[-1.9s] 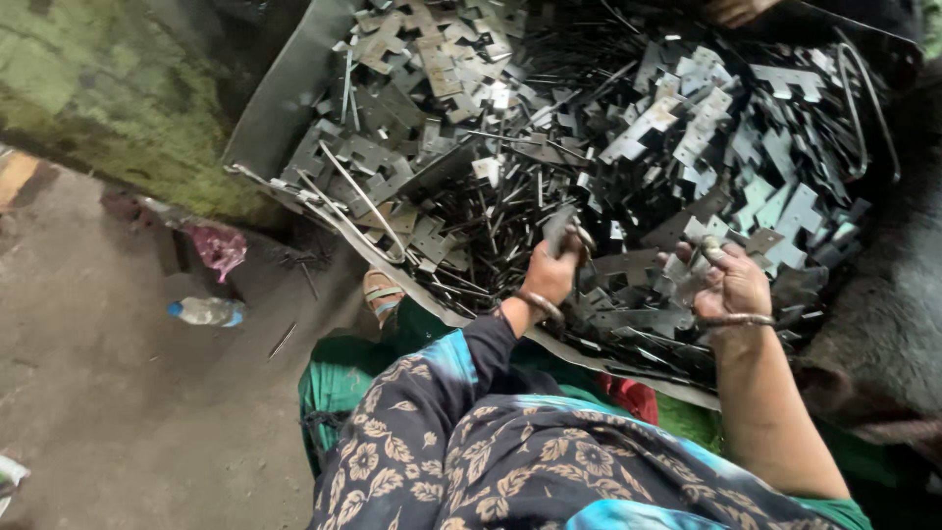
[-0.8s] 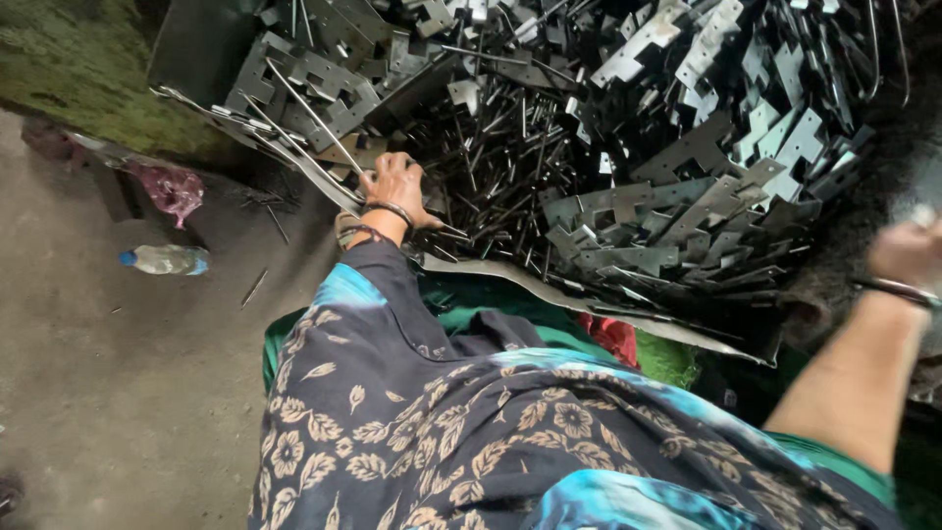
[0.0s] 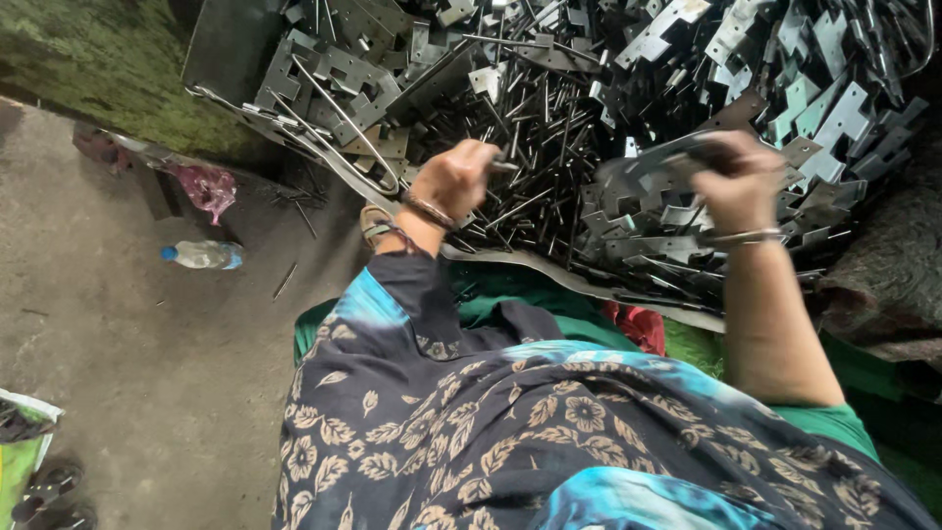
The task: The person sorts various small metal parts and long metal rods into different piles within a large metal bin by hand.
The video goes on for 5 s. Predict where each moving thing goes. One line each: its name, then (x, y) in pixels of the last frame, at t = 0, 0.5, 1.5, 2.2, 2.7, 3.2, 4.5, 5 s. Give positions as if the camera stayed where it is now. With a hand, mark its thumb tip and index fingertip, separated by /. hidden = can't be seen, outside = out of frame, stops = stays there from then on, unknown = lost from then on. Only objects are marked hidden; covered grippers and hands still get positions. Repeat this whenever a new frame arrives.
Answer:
notched steel hinge plate: (662, 159) (638, 120) (540, 101) (634, 107) (662, 201) (592, 156) hidden hidden
notched steel hinge plate: hidden hidden (468, 139) (413, 113) hidden hidden hidden hidden
notched steel hinge plate: hidden hidden hidden hidden (509, 212) (495, 198) (385, 110) hidden
notched steel hinge plate: hidden hidden hidden hidden hidden hidden (454, 182) (501, 160)
left hand: (479, 164)/(491, 150) (506, 170)/(493, 127) (475, 149)/(476, 129) (425, 152)/(406, 123) (504, 207)/(502, 205) (496, 171)/(523, 160) (412, 108)/(401, 105) (451, 209)/(451, 209)
right hand: (692, 168)/(692, 145) (624, 146)/(627, 121) (546, 128)/(553, 93) (631, 136)/(634, 112) (667, 191)/(665, 169) (589, 200)/(583, 166) (481, 229)/(472, 197) (534, 166)/(522, 149)

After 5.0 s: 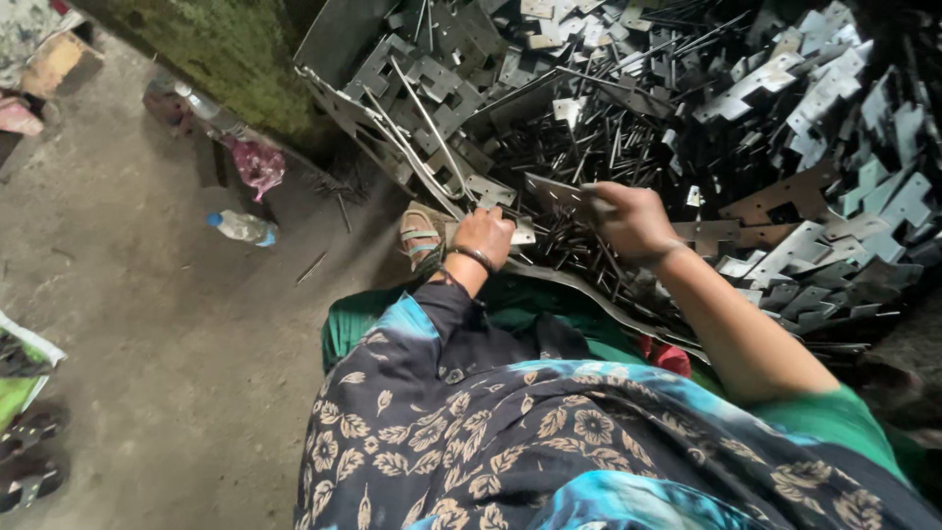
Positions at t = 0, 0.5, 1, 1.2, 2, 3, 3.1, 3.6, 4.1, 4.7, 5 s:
notched steel hinge plate: (562, 197) (718, 259) (706, 266) (757, 262) (684, 266) hidden hidden hidden hidden hidden hidden
shiny hinge plate: (515, 231) (518, 225) (573, 163) (560, 127) (684, 229) hidden hidden hidden hidden hidden hidden
shiny hinge plate: hidden hidden hidden hidden hidden (559, 179) (571, 213) (523, 214) hidden hidden hidden
grey hinge plate: hidden hidden hidden hidden hidden hidden hidden hidden (813, 253) (871, 308) (758, 270)
shiny hinge plate: hidden hidden hidden hidden hidden hidden hidden hidden hidden (620, 248) (543, 208)
left hand: (502, 234)/(501, 234) (509, 228)/(508, 229) (563, 165)/(572, 158) (557, 152)/(549, 144) (647, 225)/(657, 208) (546, 195)/(540, 182) (575, 236)/(568, 207) (507, 197)/(505, 189) (580, 227)/(593, 170) (600, 247)/(611, 244) (556, 185)/(567, 180)
right hand: (595, 209)/(586, 191) (714, 296)/(713, 255) (788, 243)/(709, 244) (778, 279)/(815, 236) (711, 276)/(701, 238) (767, 282)/(771, 241) (693, 265)/(691, 222) (672, 260)/(663, 248) (814, 261)/(818, 251) (917, 290)/(920, 284) (813, 242)/(767, 234)

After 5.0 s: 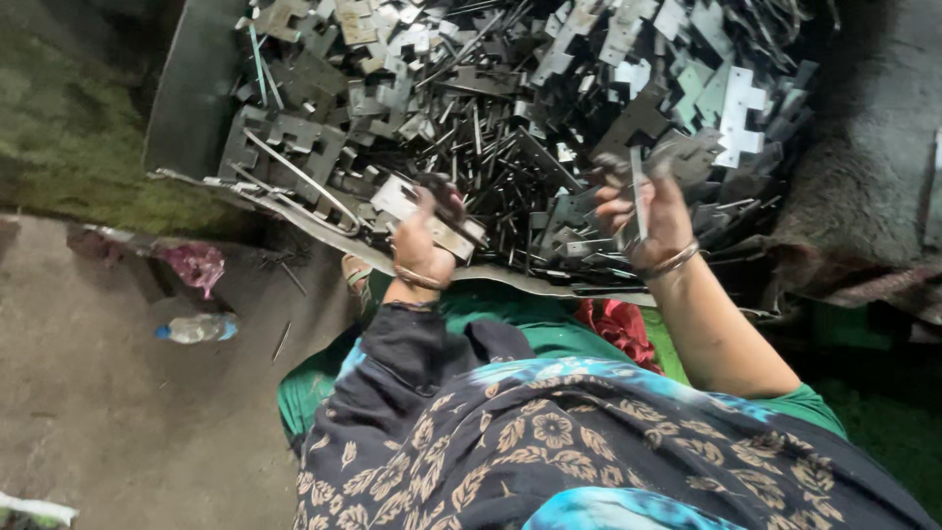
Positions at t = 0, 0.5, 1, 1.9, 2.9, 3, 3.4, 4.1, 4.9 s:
grey hinge plate: (639, 194) (511, 227) (831, 145) hidden hidden hidden hidden hidden hidden
shiny hinge plate: (427, 218) (503, 228) (835, 132) hidden hidden hidden hidden hidden hidden
grey hinge plate: hidden hidden hidden (442, 174) (475, 236) (499, 247) (569, 189) hidden hidden
dark hinge plate: hidden hidden hidden hidden (590, 196) (555, 205) (588, 205) hidden hidden
left hand: (428, 193)/(438, 183) (498, 217)/(532, 212) (487, 239)/(451, 196) (468, 206)/(476, 186) (493, 214)/(505, 203) (491, 226)/(508, 209) (527, 256)/(520, 216) (476, 241)/(461, 196) (509, 206)/(513, 190)
right hand: (671, 151)/(632, 159) (522, 233)/(522, 207) (843, 175)/(834, 135) (634, 262)/(617, 246) (615, 228)/(596, 232) (593, 246)/(576, 247) (609, 223)/(596, 188) (671, 218)/(662, 184) (743, 159)/(755, 154)

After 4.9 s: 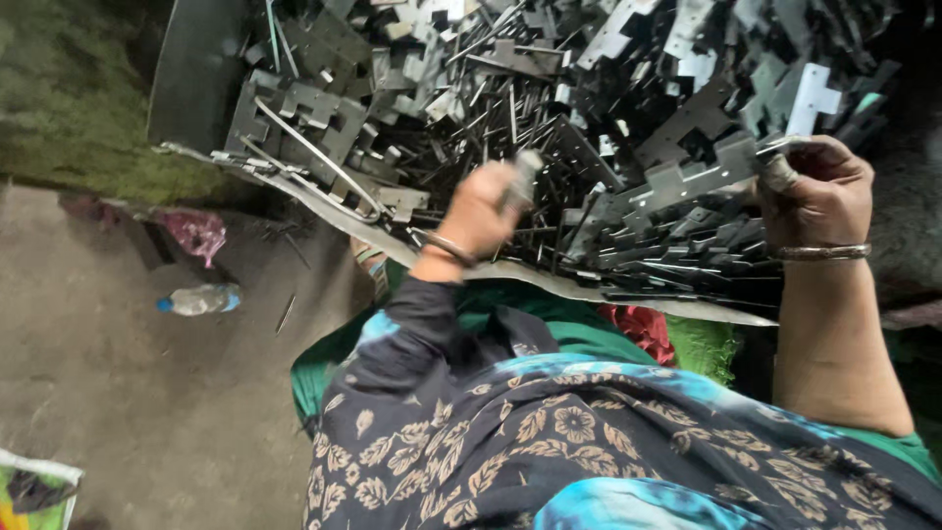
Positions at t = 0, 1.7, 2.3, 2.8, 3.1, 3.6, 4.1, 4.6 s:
dark hinge plate: (777, 150) (779, 170) (674, 203) (800, 158) (627, 142) (529, 141) (615, 139) (579, 190)
grey hinge plate: (521, 180) (452, 169) hidden hidden hidden hidden hidden hidden
shiny hinge plate: hidden hidden hidden (402, 141) (428, 174) (474, 169) (374, 164) (564, 182)
left hand: (520, 197)/(524, 181) (434, 169)/(439, 155) (430, 149)/(398, 139) (428, 148)/(414, 149) (425, 147)/(438, 137) (484, 160)/(480, 157) (348, 134)/(360, 125) (542, 202)/(541, 175)
right hand: (769, 159)/(783, 154) (778, 191)/(787, 170) (697, 208)/(689, 197) (808, 187)/(814, 128) (634, 170)/(641, 123) (542, 161)/(528, 122) (619, 173)/(617, 142) (594, 215)/(589, 168)

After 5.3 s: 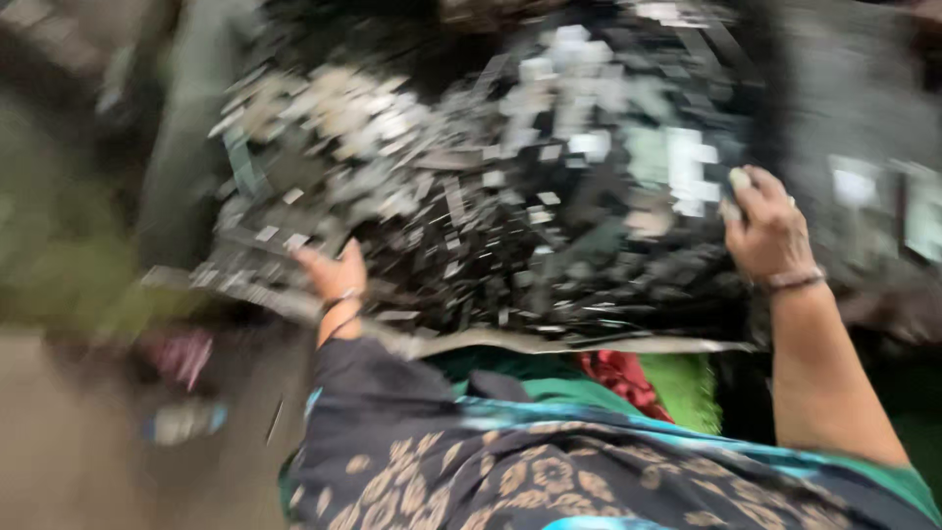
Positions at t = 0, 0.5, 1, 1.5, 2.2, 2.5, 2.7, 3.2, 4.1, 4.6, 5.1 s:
U-shaped metal rod: (268, 258) (384, 295) (425, 312) (371, 300) (266, 99) (290, 142) (297, 182) (390, 289) (332, 252) (203, 224) (293, 264)
left hand: (350, 239)/(293, 242) (439, 296)/(422, 285) (507, 348)/(471, 306) (369, 264)/(379, 258) (335, 261)/(289, 253) (346, 256)/(289, 249) (330, 243)/(274, 236) (354, 251)/(295, 231) (372, 282)/(310, 261) (375, 289)/(315, 262) (350, 289)/(276, 276)
right hand: (730, 209)/(736, 181) (465, 283)/(459, 299) (447, 297)/(437, 299) (467, 351)/(427, 293) (301, 138)/(312, 88) (325, 170)/(343, 145) (374, 211)/(358, 157) (507, 269)/(459, 222) (446, 255)/(430, 209) (319, 212)/(291, 178) (425, 255)/(392, 220)

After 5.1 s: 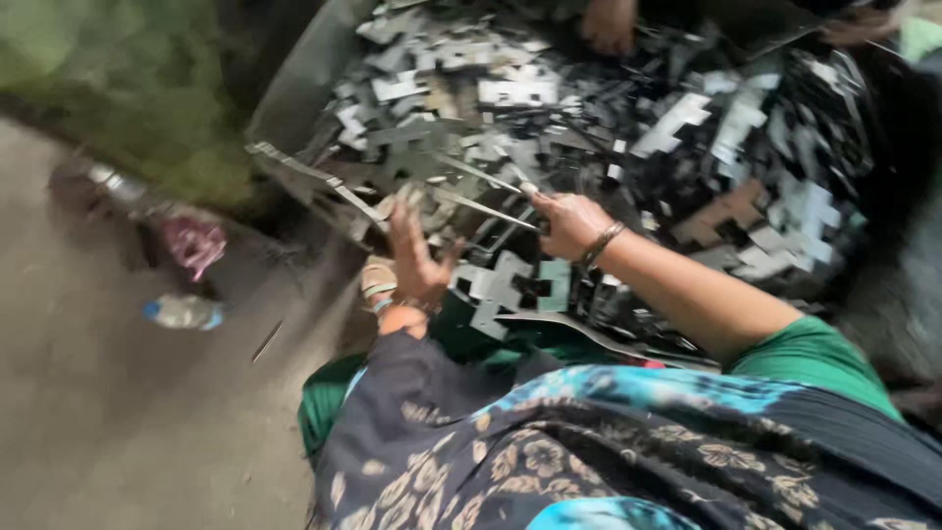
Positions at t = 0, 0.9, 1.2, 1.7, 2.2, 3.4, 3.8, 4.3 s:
U-shaped metal rod: (489, 188) (736, 302) (791, 221) (596, 143) stops
grey hinge plate: hidden (513, 291) (509, 279) (514, 240) (510, 193) hidden hidden hidden
notched steel hinge plate: hidden hidden hidden hidden hidden (738, 317) (739, 290) (700, 298)
dark hinge plate: hidden (597, 279) (597, 279) (597, 279) (597, 279) (569, 264) (604, 274) (678, 286)
left hand: (465, 238)/(414, 198) (509, 310)/(491, 264) (496, 282)/(491, 260) (502, 253)/(496, 239) (542, 222)/(544, 214) (615, 293)/(622, 288) (611, 263)/(616, 250) (682, 301)/(668, 283)
right hand: (543, 234)/(526, 190) (681, 358)/(684, 319) (661, 273)/(680, 235) (621, 250)/(628, 198) (664, 341)/(663, 330) (765, 296)/(749, 284) (747, 330)/(731, 305) (691, 336)/(693, 292)

